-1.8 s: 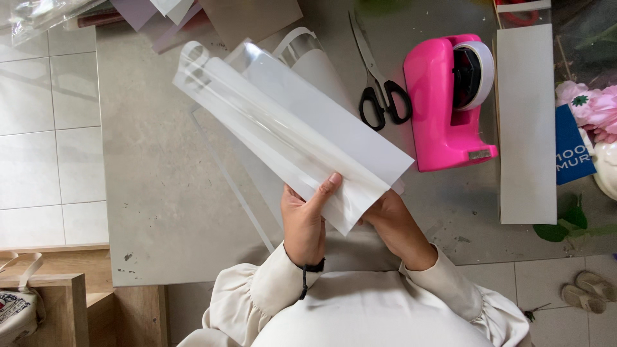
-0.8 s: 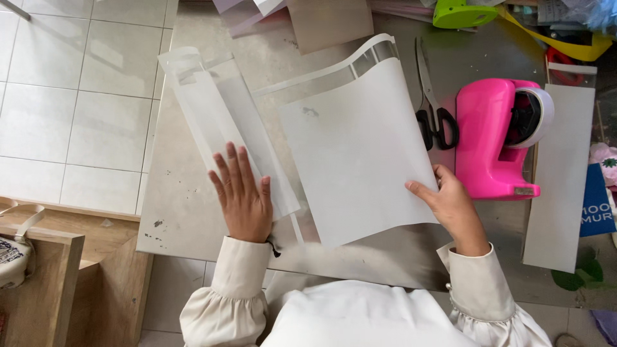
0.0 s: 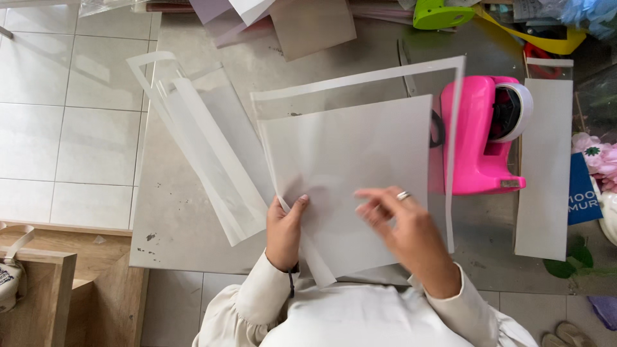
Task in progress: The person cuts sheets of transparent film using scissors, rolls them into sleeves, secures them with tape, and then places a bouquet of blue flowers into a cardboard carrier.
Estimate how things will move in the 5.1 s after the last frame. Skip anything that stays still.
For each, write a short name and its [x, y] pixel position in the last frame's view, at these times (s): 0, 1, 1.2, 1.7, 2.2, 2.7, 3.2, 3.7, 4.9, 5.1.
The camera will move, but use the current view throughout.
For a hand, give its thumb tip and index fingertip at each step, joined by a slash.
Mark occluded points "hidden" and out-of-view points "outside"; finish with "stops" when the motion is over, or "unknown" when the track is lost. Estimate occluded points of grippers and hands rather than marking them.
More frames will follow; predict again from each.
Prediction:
white-bordered translucent film sheet: [352, 173] [333, 183] [325, 158] [340, 166] [412, 139] [399, 127] [391, 133] [391, 122] [371, 115] [362, 118]
left hand: [307, 195]/[303, 185] [332, 199]/[332, 189] [337, 187]/[338, 179] [343, 160]/[341, 146] [409, 221]/[382, 181] [381, 196]/[335, 152] [371, 210]/[353, 170] [363, 177]/[351, 159] [380, 198]/[354, 171] [381, 197]/[357, 168]
right hand: [364, 214]/[365, 194] [368, 208]/[362, 213] [356, 212]/[367, 205] [363, 225]/[364, 209] [383, 199]/[393, 179] [386, 177]/[388, 161] [380, 179]/[384, 160] [381, 190]/[387, 168] [372, 206]/[382, 174] [372, 211]/[391, 175]

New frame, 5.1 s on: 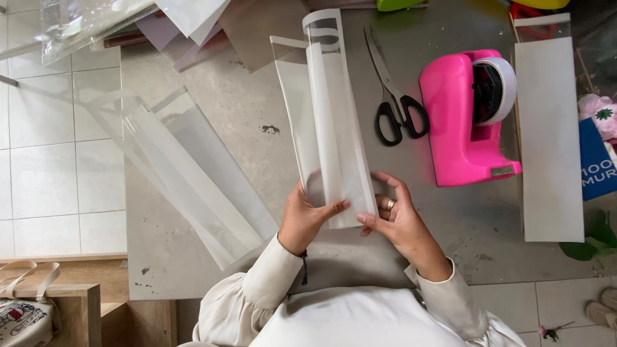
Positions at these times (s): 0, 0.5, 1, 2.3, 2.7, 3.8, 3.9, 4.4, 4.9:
white-bordered translucent film sheet: [326, 125] [325, 126] [329, 136] [335, 129] [332, 125] [355, 92] [350, 92] [325, 92] [329, 90]
left hand: [362, 204]/[336, 175] [343, 197]/[298, 172] [340, 202]/[317, 174] [351, 209]/[332, 191] [350, 207]/[330, 192] [373, 193]/[359, 183] [372, 190]/[357, 177] [368, 183]/[346, 172] [375, 191]/[354, 186]
right hand: [359, 217]/[376, 174] [358, 216]/[373, 179] [355, 216]/[369, 177] [361, 217]/[374, 180] [396, 217]/[409, 190] [519, 175]/[512, 173] [508, 178]/[501, 177] [416, 200]/[451, 167] [394, 196]/[389, 193]

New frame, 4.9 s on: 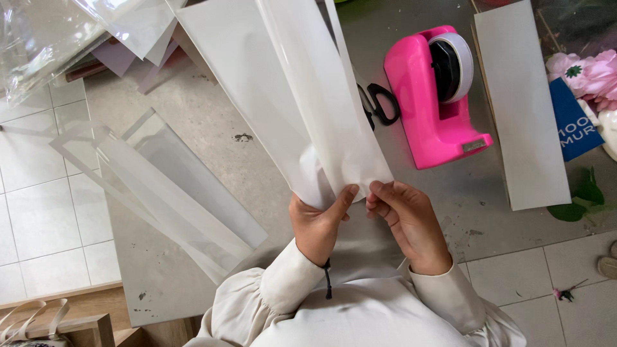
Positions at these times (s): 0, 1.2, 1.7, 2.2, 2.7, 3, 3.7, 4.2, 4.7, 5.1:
white-bordered translucent film sheet: [294, 92] [322, 114] [317, 111] [318, 109] [324, 115] [326, 112] [324, 115] [332, 115] [330, 110] [366, 92]
left hand: [354, 186]/[333, 183] [359, 193]/[332, 178] [346, 190]/[332, 174] [347, 190]/[334, 179] [371, 182]/[342, 173] [373, 184]/[347, 174] [374, 182]/[347, 176] [369, 197]/[347, 188] [372, 206]/[344, 182] [276, 206]/[236, 183]
right hand: [377, 187]/[373, 184] [376, 197]/[372, 192] [483, 128]/[488, 129] [493, 159]/[487, 161] [367, 204]/[363, 208] [363, 200]/[364, 208] [362, 205]/[360, 204] [366, 204]/[366, 197] [373, 195]/[388, 164] [395, 166]/[424, 132]

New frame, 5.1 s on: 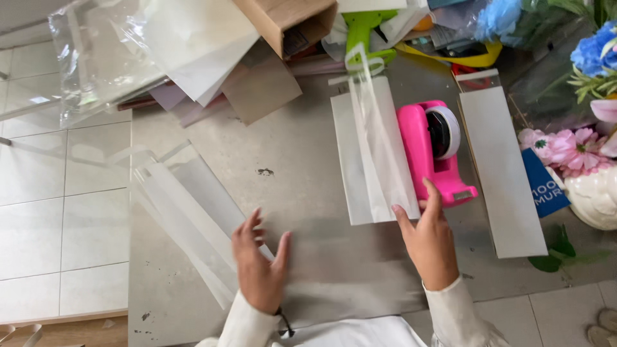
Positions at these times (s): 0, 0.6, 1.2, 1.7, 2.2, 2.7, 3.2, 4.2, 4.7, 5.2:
folded translucent white film sleeve: [193, 220] [222, 225] [205, 203] [211, 203] [216, 205] [197, 202] [204, 192] [202, 190] [194, 196] [196, 193]
white-bordered translucent film sheet: [374, 147] [392, 213] stops
blue flower bouquet with cardboard base: [287, 19] outside outside [305, 180] [328, 201] [278, 226] [290, 230] [285, 238] stops
left hand: [289, 236]/[256, 212] [249, 264]/[220, 264] [234, 240]/[224, 232] [254, 242]/[239, 233] [273, 248]/[260, 238] [273, 258]/[266, 252] [279, 259]/[274, 260] [280, 265]/[276, 284] [283, 261]/[276, 289] [270, 272]/[281, 291]
right hand: [396, 210]/[421, 183] outside [250, 41]/[260, 48] [372, 248]/[368, 229] [389, 256]/[380, 240] [344, 257]/[342, 238] [349, 259]/[353, 244] [318, 257]/[347, 232] [321, 255]/[349, 232] [324, 258]/[352, 235]

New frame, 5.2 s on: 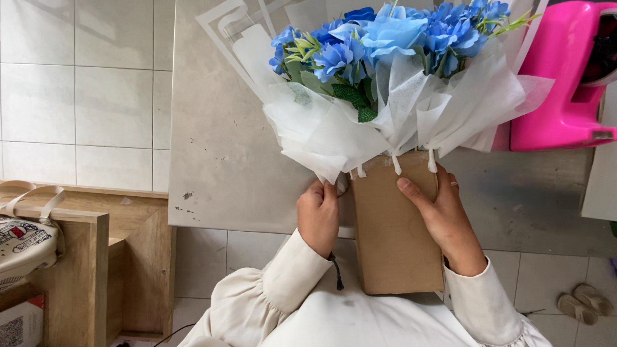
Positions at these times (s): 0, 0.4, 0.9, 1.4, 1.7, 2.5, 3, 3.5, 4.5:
folded translucent white film sleeve: [258, 66] [256, 65] [258, 60] [258, 59] [260, 51] [260, 48] [270, 52] stops
left hand: [325, 179]/[334, 200] [334, 187]/[348, 190] [339, 176]/[344, 198] [338, 175]/[341, 187] [339, 175]/[342, 188] [343, 172]/[343, 182] [358, 171]/[346, 194] [364, 172]/[347, 192] [364, 171]/[346, 187]
right hand: [400, 175]/[427, 158] [400, 175]/[427, 160] [397, 180]/[423, 164] [396, 178]/[422, 164] [396, 178]/[422, 164] [396, 181]/[423, 169] [394, 189]/[423, 185] [391, 192]/[424, 190] outside

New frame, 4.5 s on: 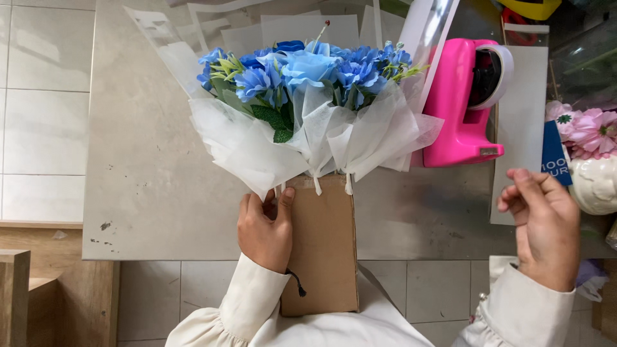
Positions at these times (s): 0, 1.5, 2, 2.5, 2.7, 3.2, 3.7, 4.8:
folded translucent white film sleeve: [186, 75] [218, 121] [224, 113] [227, 114] [223, 118] [219, 113] [215, 103] [206, 79]
blue flower bouquet with cardboard base: [313, 164] [298, 147] [307, 146] [311, 148] [311, 151] [315, 153] [319, 162] [329, 167]
left hand: [289, 191]/[276, 208] [286, 196]/[276, 195] [286, 194]/[265, 183] [291, 196]/[285, 196] [294, 194]/[285, 199] [300, 194]/[289, 195] [294, 199]/[286, 203] [294, 198]/[283, 205]
right hand: [519, 170]/[513, 172] [264, 193]/[245, 120] [270, 190]/[258, 119] [271, 190]/[257, 125] [272, 191]/[261, 125] [285, 193]/[268, 127] [292, 192]/[281, 136] [515, 132]/[503, 138]

